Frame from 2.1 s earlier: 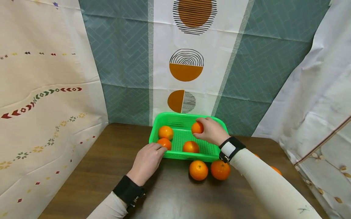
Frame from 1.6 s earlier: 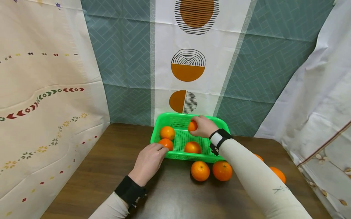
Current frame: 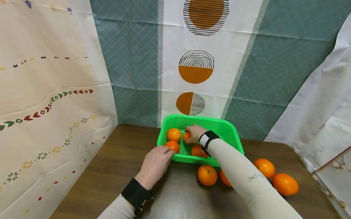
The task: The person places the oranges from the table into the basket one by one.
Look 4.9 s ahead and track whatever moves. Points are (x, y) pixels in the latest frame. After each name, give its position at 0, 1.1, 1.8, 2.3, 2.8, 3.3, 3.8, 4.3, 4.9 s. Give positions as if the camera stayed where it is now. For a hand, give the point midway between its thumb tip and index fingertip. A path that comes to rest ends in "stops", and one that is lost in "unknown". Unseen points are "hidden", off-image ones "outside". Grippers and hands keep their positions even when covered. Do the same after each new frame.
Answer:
right hand: (184, 137) (182, 137) (181, 130) (185, 134) (196, 145) (213, 155) (228, 163) (246, 168) (265, 175)

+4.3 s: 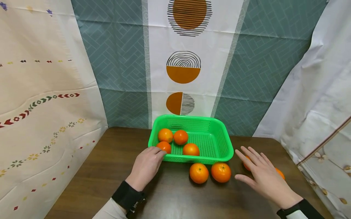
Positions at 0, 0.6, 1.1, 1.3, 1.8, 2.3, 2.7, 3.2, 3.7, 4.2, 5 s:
orange: (275, 177) (275, 177) (275, 177) (275, 177) (275, 177) (272, 177) (272, 176) (272, 176) (272, 176) (275, 170) (259, 151)
right hand: (234, 164) (253, 170) (261, 171) (262, 172) (263, 174) (267, 176) (269, 176) (270, 176) (270, 175) (273, 170) (256, 152)

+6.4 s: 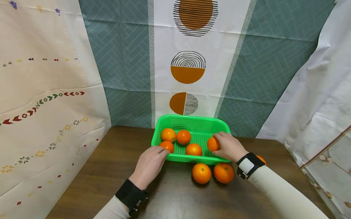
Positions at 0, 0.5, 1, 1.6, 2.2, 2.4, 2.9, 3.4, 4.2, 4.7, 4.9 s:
orange: (215, 145) (211, 148) (207, 150) (203, 151) stops
orange: (194, 151) (194, 151) (191, 151) (183, 150) stops
right hand: (212, 145) (207, 149) (203, 151) (199, 151) (199, 150) (200, 149) (203, 145) (210, 142) (228, 144) (245, 154) (250, 159)

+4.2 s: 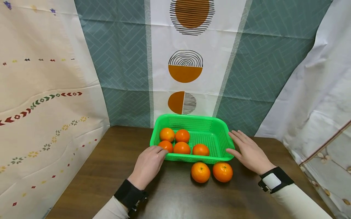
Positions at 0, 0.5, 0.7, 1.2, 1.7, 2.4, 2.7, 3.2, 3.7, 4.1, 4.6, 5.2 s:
orange: (256, 163) (256, 163) (256, 163) (255, 163) (254, 162) (254, 162) (254, 162) (254, 162) (255, 162) (253, 156) (249, 149) (240, 143)
right hand: (227, 143) (243, 152) (249, 158) (250, 163) (249, 163) (250, 163) (250, 163) (250, 163) (251, 162) (249, 156) (245, 150) (235, 144)

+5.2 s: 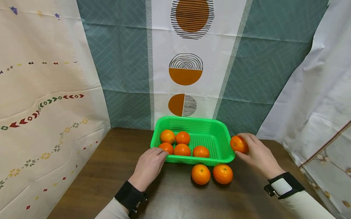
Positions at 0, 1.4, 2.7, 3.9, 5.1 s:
orange: (240, 145) (214, 139) (203, 138) (198, 139) (197, 141)
right hand: (235, 145) (209, 139) (199, 137) (194, 138) (192, 139)

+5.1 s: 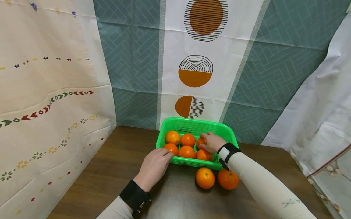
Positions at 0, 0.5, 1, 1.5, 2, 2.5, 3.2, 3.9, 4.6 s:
right hand: (198, 141) (200, 140) (203, 139) (208, 141) (213, 150) (219, 169) (222, 180) (221, 183) (221, 186)

